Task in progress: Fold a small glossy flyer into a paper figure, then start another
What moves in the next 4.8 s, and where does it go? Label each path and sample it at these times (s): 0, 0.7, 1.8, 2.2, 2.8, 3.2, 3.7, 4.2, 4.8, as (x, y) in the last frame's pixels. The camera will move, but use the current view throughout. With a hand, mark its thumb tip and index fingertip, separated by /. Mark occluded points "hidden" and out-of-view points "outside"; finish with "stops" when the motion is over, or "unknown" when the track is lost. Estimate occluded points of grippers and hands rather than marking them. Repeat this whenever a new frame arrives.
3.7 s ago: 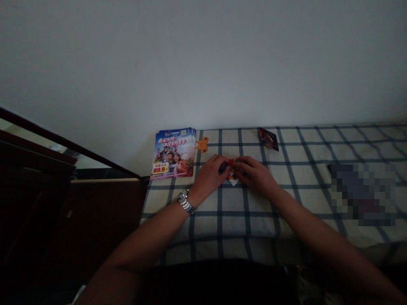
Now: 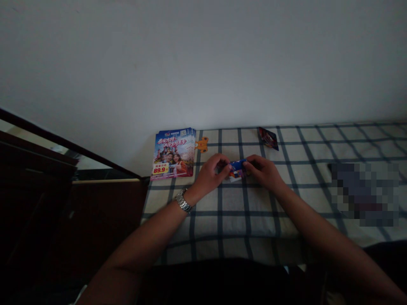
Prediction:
right hand: (243, 164)/(244, 165) (244, 163)/(244, 166) (243, 165)/(244, 167) (242, 167)/(243, 172) (243, 165)/(241, 170) (240, 170)/(237, 172) (242, 166)/(240, 169) (243, 165)/(241, 166) (241, 167)/(239, 169)

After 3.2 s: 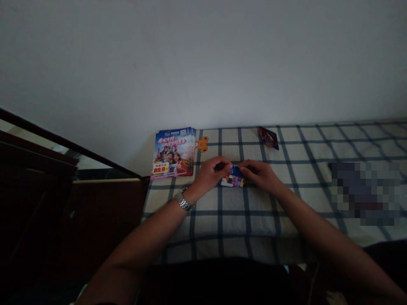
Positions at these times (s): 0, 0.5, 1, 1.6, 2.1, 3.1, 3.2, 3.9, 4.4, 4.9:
small folded glossy flyer: (233, 176) (236, 172) (237, 170) (235, 173) (234, 175) (233, 174) (233, 174) (238, 167) (238, 166) (240, 163)
right hand: (241, 170)/(238, 172) (242, 166)/(240, 168) (243, 165)/(241, 166) (241, 167)/(239, 169) (240, 169)/(239, 171) (240, 169)/(238, 172) (241, 169)/(238, 172) (245, 161)/(242, 165) (245, 160)/(242, 163) (247, 158)/(244, 157)

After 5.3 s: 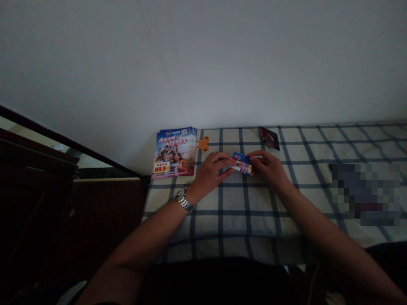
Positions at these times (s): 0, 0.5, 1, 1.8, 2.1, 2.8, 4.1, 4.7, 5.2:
small folded glossy flyer: (242, 164) (238, 163) (236, 164) (234, 172) (233, 173) (233, 174) (234, 175) stops
left hand: (233, 170)/(235, 165) (230, 163)/(229, 163) (229, 162)/(229, 161) (231, 164)/(230, 164) (231, 164)/(229, 164) (230, 163)/(230, 165) (232, 164)/(229, 168) (236, 168)/(234, 170) (236, 169)/(233, 172)
right hand: (249, 158)/(248, 158) (251, 158)/(246, 163) (246, 163)/(245, 162) (242, 169)/(241, 169) (242, 169)/(240, 170) (241, 170)/(239, 170) (241, 169)/(239, 168) (240, 170)/(238, 171) (239, 171)/(237, 170)

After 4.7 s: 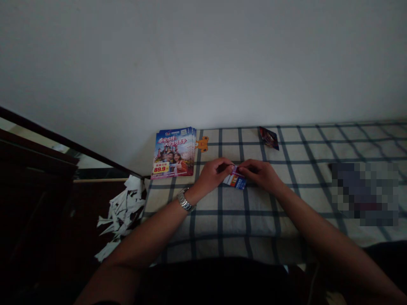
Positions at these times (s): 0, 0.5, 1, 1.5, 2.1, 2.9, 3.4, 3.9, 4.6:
small folded glossy flyer: (235, 177) (234, 177) (234, 173) (236, 171) (235, 171) (238, 168) (238, 168) (237, 168) (233, 164)
left hand: (235, 168)/(234, 170) (235, 168)/(233, 172) (233, 165)/(230, 169) (232, 164)/(232, 163) (231, 164)/(229, 165) (235, 176)/(241, 168) (234, 178)/(241, 169) (237, 179)/(239, 170) (228, 172)/(234, 165)
right hand: (240, 170)/(238, 171) (239, 171)/(236, 170) (242, 168)/(240, 168) (244, 164)/(243, 165) (243, 165)/(241, 165) (243, 163)/(244, 161) (244, 163)/(243, 162) (244, 166)/(240, 162) (244, 167)/(240, 167)

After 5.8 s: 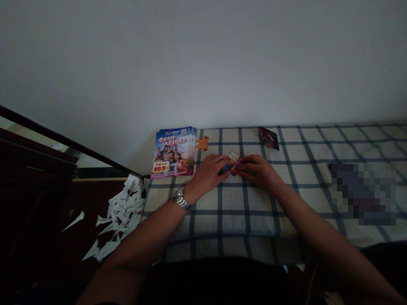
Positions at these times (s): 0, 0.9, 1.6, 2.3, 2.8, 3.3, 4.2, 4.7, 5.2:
small folded glossy flyer: (232, 164) (232, 165) (233, 169) stops
right hand: (240, 173)/(237, 171) (240, 172)/(236, 169) (241, 172)/(237, 171) (241, 170)/(239, 170) (240, 168)/(238, 167) (239, 168)/(238, 168) (240, 169)/(238, 163) stops

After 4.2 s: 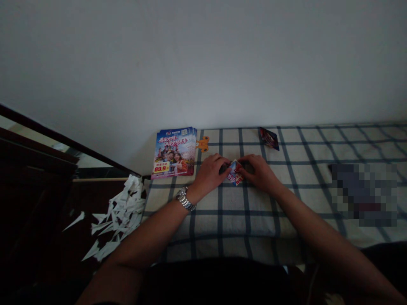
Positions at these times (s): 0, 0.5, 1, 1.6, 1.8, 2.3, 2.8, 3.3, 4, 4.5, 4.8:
left hand: (232, 169)/(230, 166) (233, 169)/(234, 161) (233, 167)/(234, 163) (237, 170)/(237, 163) (235, 167)/(235, 163) (235, 167)/(233, 163) (236, 167)/(234, 164) (232, 162)/(231, 163) (229, 159)/(230, 162) stops

